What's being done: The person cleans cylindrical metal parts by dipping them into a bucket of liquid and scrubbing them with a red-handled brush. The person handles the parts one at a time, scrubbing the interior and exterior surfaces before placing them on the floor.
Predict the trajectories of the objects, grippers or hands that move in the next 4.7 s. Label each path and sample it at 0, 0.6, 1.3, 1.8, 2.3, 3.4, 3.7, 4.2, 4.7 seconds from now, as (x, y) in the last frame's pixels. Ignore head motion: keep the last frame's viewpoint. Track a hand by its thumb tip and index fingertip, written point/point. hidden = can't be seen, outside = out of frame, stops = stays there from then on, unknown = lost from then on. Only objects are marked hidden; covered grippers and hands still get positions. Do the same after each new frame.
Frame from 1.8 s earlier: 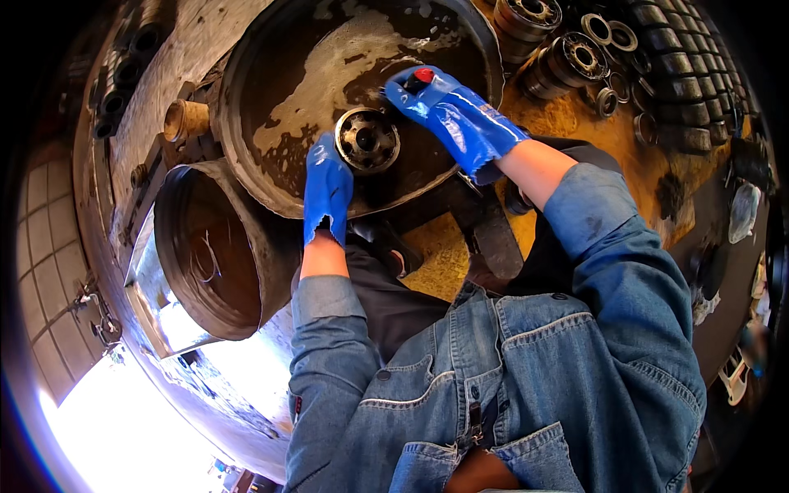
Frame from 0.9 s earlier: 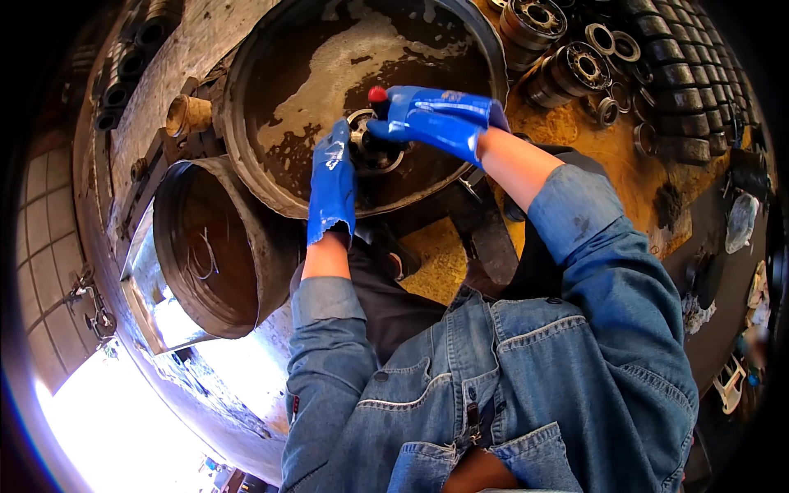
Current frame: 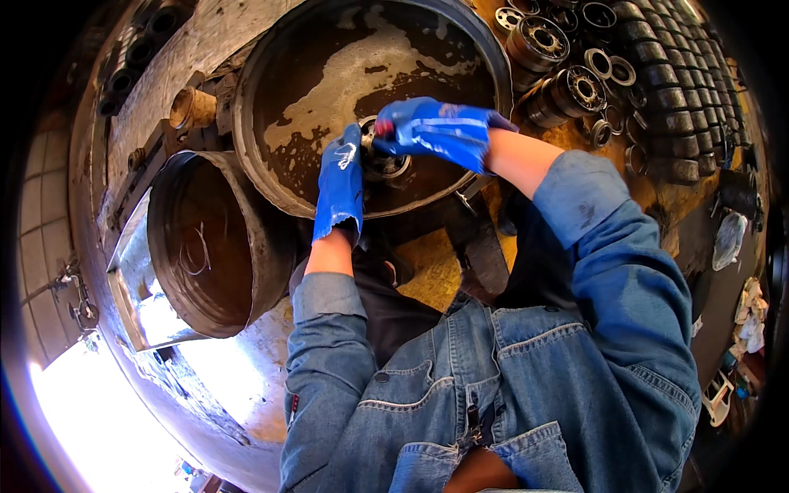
red-tipped cleaning brush: (383, 136) (390, 129) (399, 118) (421, 103) (432, 113) (432, 153) (426, 154) stops
round metal part with holes: (381, 149) (375, 152) (376, 153) (380, 151) (381, 138) (345, 135) (333, 135) (326, 137) (323, 140)
left hand: (350, 129)/(362, 139) (351, 131)/(357, 138) (350, 159)/(338, 131) (348, 151)/(337, 128) (350, 140)/(344, 125) (315, 137)/(325, 125) (309, 135)/(321, 126) (307, 138)/(313, 127) (305, 139)/(313, 130)
right hand: (382, 148)/(389, 141) (376, 133)/(393, 136) (372, 123)/(379, 123) (404, 108)/(420, 118) (415, 126)/(433, 129) (425, 155)/(434, 155) stops

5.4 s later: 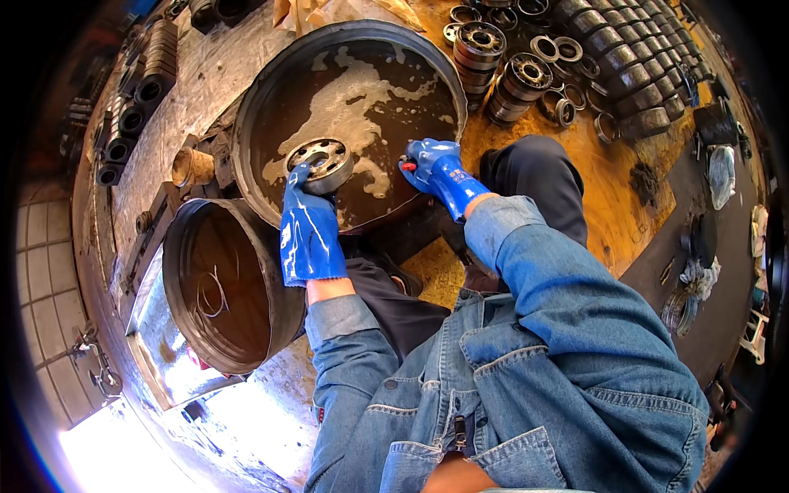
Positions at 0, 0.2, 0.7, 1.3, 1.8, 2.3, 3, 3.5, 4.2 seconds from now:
red-tipped cleaning brush: (408, 164) (407, 164) (408, 164) (406, 164) (405, 165) (403, 166) (396, 200) (396, 200) hidden
round metal part with holes: (319, 164) (320, 165) (321, 164) (321, 165) (318, 164) (319, 166) (338, 153) (361, 112) (549, 65)
left hand: (306, 164)/(308, 158) (303, 164)/(306, 157) (306, 163)/(308, 155) (303, 162)/(308, 157) (302, 163)/(308, 160) (297, 161)/(307, 156) (314, 149)/(321, 141) (331, 128)/(342, 123) (404, 185)/(395, 185)
right hand: (409, 169)/(415, 164) (408, 168)/(415, 165) (408, 169)/(415, 163) (406, 165)/(416, 164) (405, 164)/(415, 164) (403, 171)/(409, 164) (362, 135)/(376, 164) (380, 103)/(367, 117) (560, 67)/(550, 67)

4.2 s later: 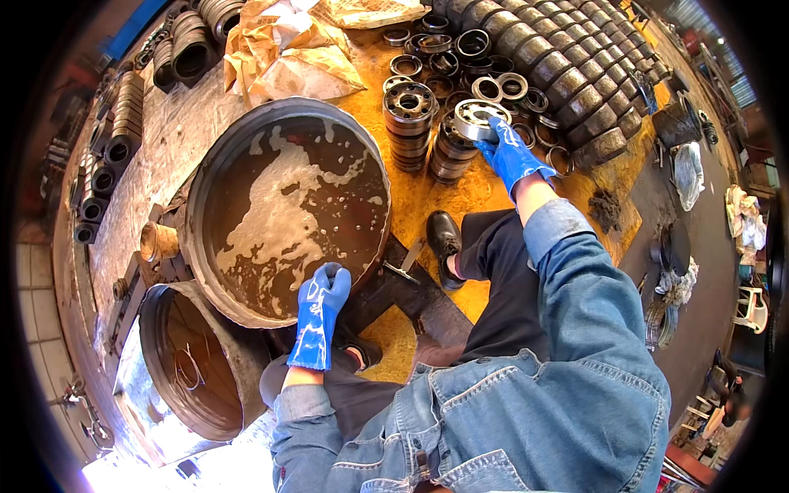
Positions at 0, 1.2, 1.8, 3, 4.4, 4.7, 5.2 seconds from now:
red-tipped cleaning brush: hidden hidden (326, 275) (311, 229) (338, 246) (340, 248) (339, 261)
round metal part with holes: (481, 120) (465, 122) stops
left hand: (342, 271)/(335, 270) (347, 274)/(335, 271) (230, 253)/(239, 243) (327, 247)/(334, 240) (316, 216)/(321, 211) (309, 183)/(315, 168) (292, 170)/(291, 159)
right hand: (494, 119)/(486, 118) (479, 124)/(476, 136) (330, 260)/(328, 243) (312, 237)/(324, 232) (358, 256)/(354, 249) (359, 257)/(355, 252) (360, 268)/(354, 261)

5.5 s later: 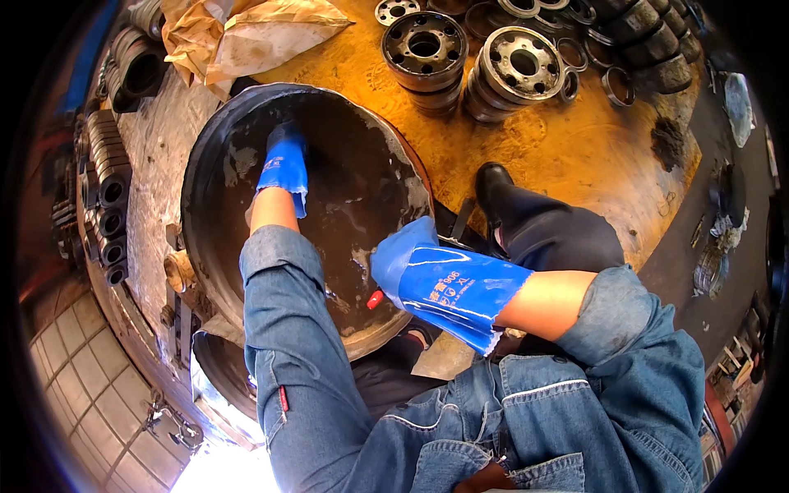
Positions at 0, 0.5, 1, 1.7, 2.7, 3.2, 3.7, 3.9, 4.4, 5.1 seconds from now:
red-tipped cleaning brush: (385, 291) (370, 277) (337, 243) (344, 233) (318, 282) (344, 239) (362, 293) (368, 246) (349, 294) (368, 225)
round metal part with holes: hidden (284, 176) (315, 278) (339, 286) (339, 303) (332, 300) (331, 299) (332, 291) stops
left hand: (298, 138)/(291, 134) (281, 187)/(288, 166) (309, 281)/(305, 259) (326, 286)/(321, 264) (338, 309)/(327, 284) (323, 305)/(319, 286) (309, 299)/(317, 287) (313, 287)/(319, 279) (317, 276)/(319, 273) (313, 283)/(318, 276)
right hand: (413, 293)/(403, 279) (397, 283)/(387, 268) (348, 253)/(359, 236) (336, 244)/(351, 234) (306, 286)/(328, 269) (337, 256)/(348, 250) (358, 309)/(359, 297) (365, 266)/(374, 249) (340, 290)/(328, 282) (356, 245)/(382, 240)

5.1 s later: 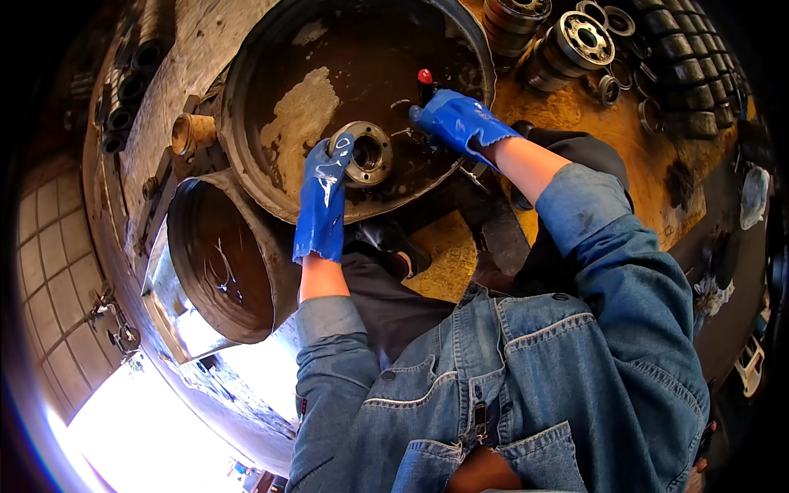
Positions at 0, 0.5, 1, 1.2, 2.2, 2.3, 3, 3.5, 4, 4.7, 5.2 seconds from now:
red-tipped cleaning brush: (425, 101) (390, 122) (395, 131) (399, 151) (422, 103) (410, 104) (422, 76) (420, 84) (411, 81) (406, 92) (386, 103)
round metal part with holes: (362, 153) (361, 155) (362, 153) (362, 151) (366, 151) (365, 152) (378, 142) (379, 140) (373, 144) (366, 150) (361, 157)
left hand: (348, 134)/(349, 140) (340, 136)/(349, 139) (344, 134)/(352, 139) (342, 133)/(353, 138) (357, 133)/(356, 134) (359, 134)/(358, 132) (387, 156)/(369, 129) (386, 160)/(364, 126) (378, 142)/(367, 129) (379, 170)/(358, 136) (379, 172)/(358, 137)
right hand: (410, 111)/(429, 123) (376, 130)/(374, 138) (402, 139)/(400, 131) (397, 153)/(387, 143) (404, 112)/(426, 116) (395, 115)/(415, 128) (400, 90)/(417, 97) (410, 82)/(423, 96) (405, 89)/(415, 98) (398, 86)/(402, 102) (389, 95)/(391, 104)

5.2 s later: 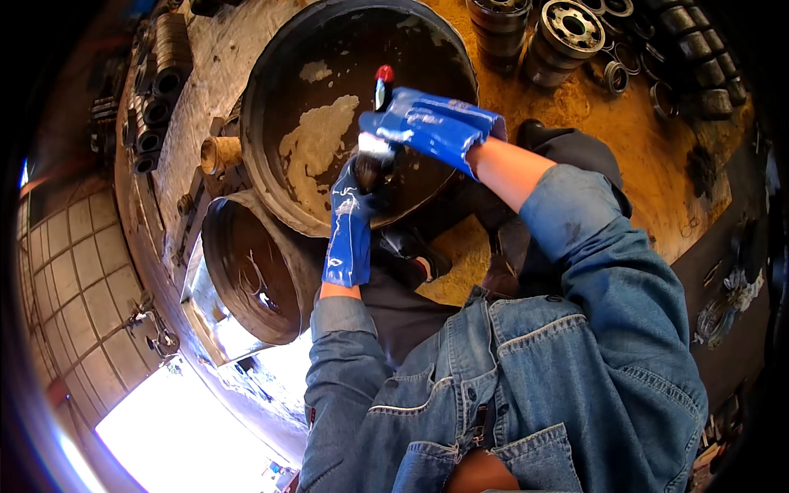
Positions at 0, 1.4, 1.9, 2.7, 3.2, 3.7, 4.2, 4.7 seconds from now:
red-tipped cleaning brush: (378, 123) (417, 97) (411, 101) (389, 108) (418, 104) (393, 122) (404, 101) (371, 135)
left hand: (389, 183)/(368, 152) (396, 182)/(373, 152) (390, 181)/(368, 151) (388, 184)/(366, 155) (387, 184)/(371, 155) (354, 178)/(344, 149) (383, 169)/(374, 151) (369, 170)/(370, 156)
right hand: (378, 118)/(386, 123) (397, 95)/(417, 108) (401, 101)/(415, 109) (401, 104)/(391, 107) (403, 109)/(420, 114) (392, 129)/(401, 131) (398, 115)/(412, 113) (360, 140)/(365, 140)

